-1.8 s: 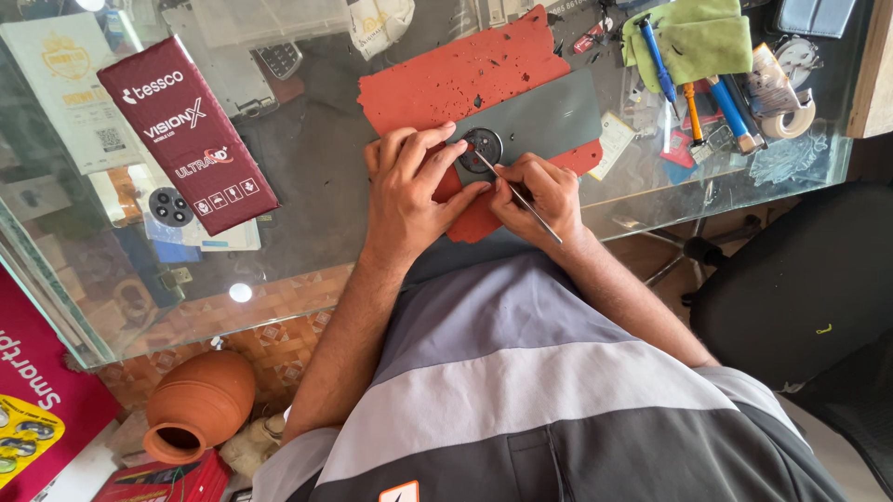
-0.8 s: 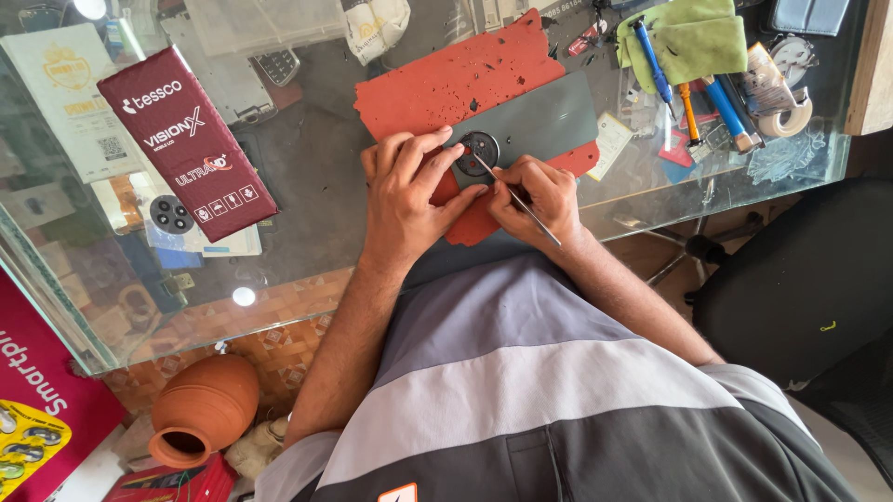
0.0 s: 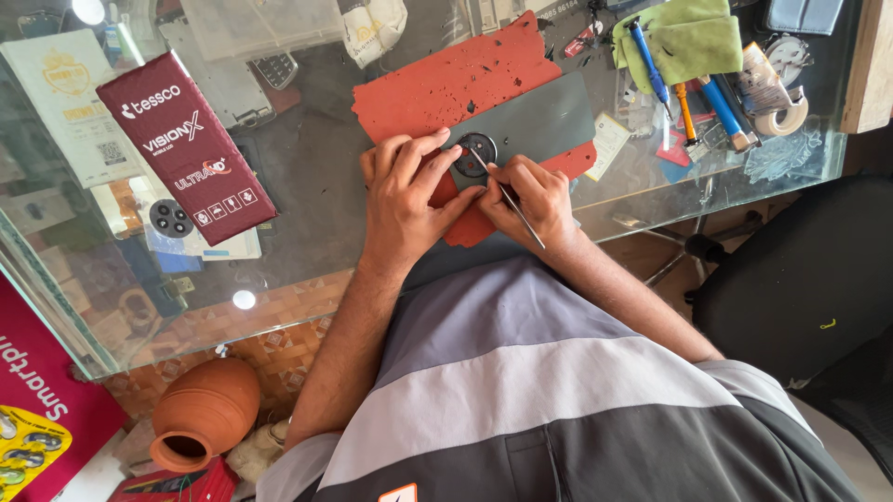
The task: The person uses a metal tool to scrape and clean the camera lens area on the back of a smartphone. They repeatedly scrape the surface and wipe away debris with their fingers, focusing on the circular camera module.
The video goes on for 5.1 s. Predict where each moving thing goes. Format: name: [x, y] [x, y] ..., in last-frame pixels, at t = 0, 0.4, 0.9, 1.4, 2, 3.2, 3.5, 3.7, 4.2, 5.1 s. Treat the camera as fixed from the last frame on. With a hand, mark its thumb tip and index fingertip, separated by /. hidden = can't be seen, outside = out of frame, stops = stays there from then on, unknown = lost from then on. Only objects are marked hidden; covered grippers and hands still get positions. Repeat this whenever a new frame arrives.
metal tweezers: [508, 198] [510, 200] [511, 201] [503, 197] [504, 196] [500, 197] [520, 191] [540, 183] [516, 194] [491, 207]
left hand: [476, 190]/[456, 151] [477, 190]/[455, 151] [477, 190]/[455, 151] [475, 190]/[455, 151] [476, 189]/[455, 151] [469, 191]/[452, 153] [476, 191]/[453, 153] [467, 163]/[453, 149] [457, 152]/[461, 136] [455, 149]/[456, 128]
right hand: [494, 173]/[505, 181] [495, 176]/[505, 182] [494, 178]/[505, 184] [489, 176]/[495, 174] [488, 173]/[492, 171] [479, 171]/[488, 170] [495, 161]/[498, 159] [515, 157]/[510, 158] [489, 177]/[501, 165] [479, 167]/[493, 185]

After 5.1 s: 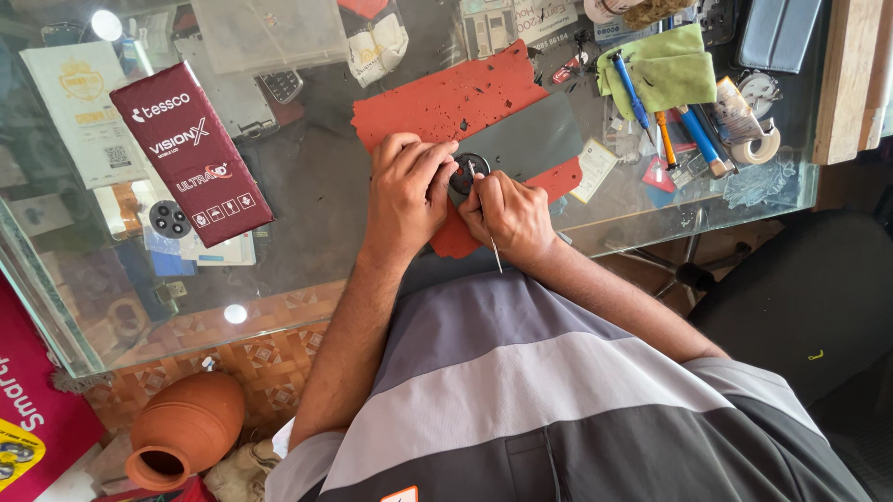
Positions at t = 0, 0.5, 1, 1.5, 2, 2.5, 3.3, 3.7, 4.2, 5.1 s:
metal tweezers: [486, 219] [493, 213] [491, 215] [495, 215] [493, 214] [498, 212] [497, 212] [500, 210] [495, 205] [515, 208]
right hand: [475, 181]/[488, 198] [480, 182]/[491, 187] [476, 188]/[490, 187] [479, 184]/[491, 187] [475, 183]/[484, 186] [477, 185]/[486, 186] [473, 187]/[483, 185] [479, 186]/[486, 185] [470, 182]/[475, 174] [485, 183]/[492, 178]

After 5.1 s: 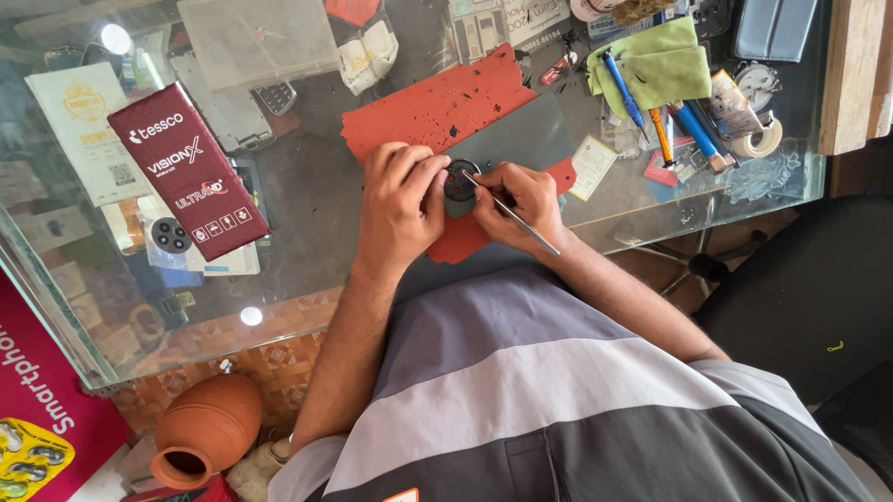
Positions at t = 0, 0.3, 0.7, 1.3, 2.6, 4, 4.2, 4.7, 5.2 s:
metal tweezers: [509, 213] [515, 209] [513, 206] [511, 195] stops
left hand: [442, 172]/[446, 158] [447, 184]/[452, 167] [434, 172]/[434, 174] [436, 166]/[431, 163] [441, 167]/[436, 162] [441, 169]/[436, 161] [442, 169]/[435, 168] [438, 172]/[426, 178] [435, 184]/[434, 167]
right hand: [478, 189]/[485, 184] [484, 185]/[490, 181] [483, 181]/[487, 178] [483, 172]/[486, 166] stops

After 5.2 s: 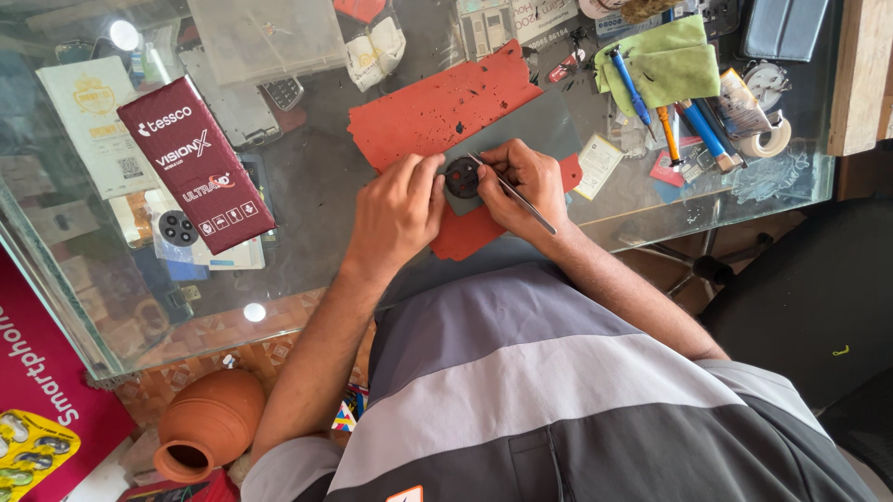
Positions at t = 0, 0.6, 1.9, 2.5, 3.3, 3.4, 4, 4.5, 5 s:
metal tweezers: [512, 192] [511, 192] [510, 194] [511, 195] [458, 218] [396, 254] [368, 345] [508, 215] [566, 182]
dark green smartphone: [507, 151] [506, 149] [504, 151] [505, 149] [456, 179] [390, 217] [322, 340] [462, 177] [540, 136]
left hand: [439, 177]/[438, 160] [440, 171]/[442, 166] [444, 170]/[442, 171] [435, 174]/[435, 171] [391, 226]/[399, 210] [343, 272]/[345, 265] [311, 381]/[294, 405] [383, 212]/[383, 195] [481, 169]/[483, 159]
right hand: [485, 170]/[490, 164] [484, 168]/[489, 163] [483, 171]/[490, 167] [482, 170]/[488, 164] [429, 204]/[433, 195] [370, 253]/[372, 244] [334, 347]/[329, 337] [474, 197]/[477, 179] [537, 160]/[544, 144]

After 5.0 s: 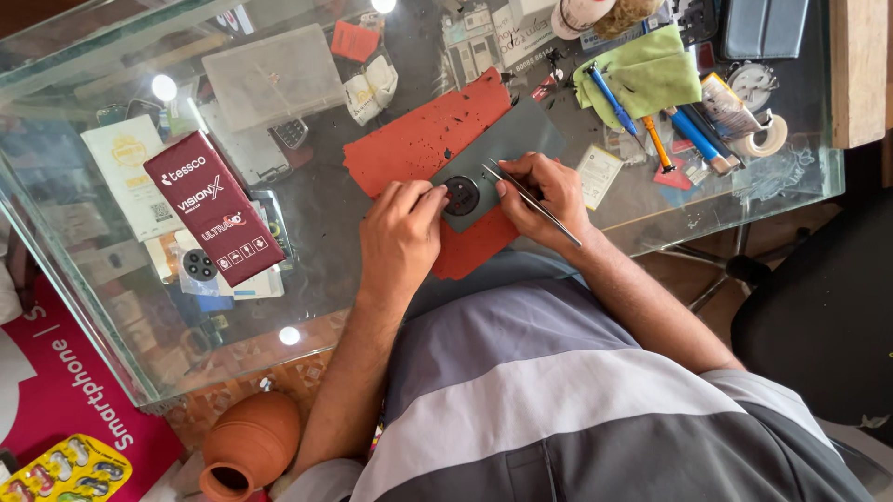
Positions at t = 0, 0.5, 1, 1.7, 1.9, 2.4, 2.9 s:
metal tweezers: [532, 202] [523, 196] [506, 196] [503, 196] [500, 197] [488, 206] [482, 194]
left hand: [442, 199]/[442, 190] [442, 183]/[435, 186] [424, 197]/[426, 196] [440, 208]/[436, 198] [432, 212]/[436, 203] [435, 211]/[428, 217] [437, 203]/[432, 205]
right hand: [501, 184]/[505, 168] [489, 179]/[500, 161] [482, 174]/[487, 161] [477, 175]/[485, 161] [475, 177]/[483, 161] [469, 185]/[476, 168] [471, 167]/[481, 145]

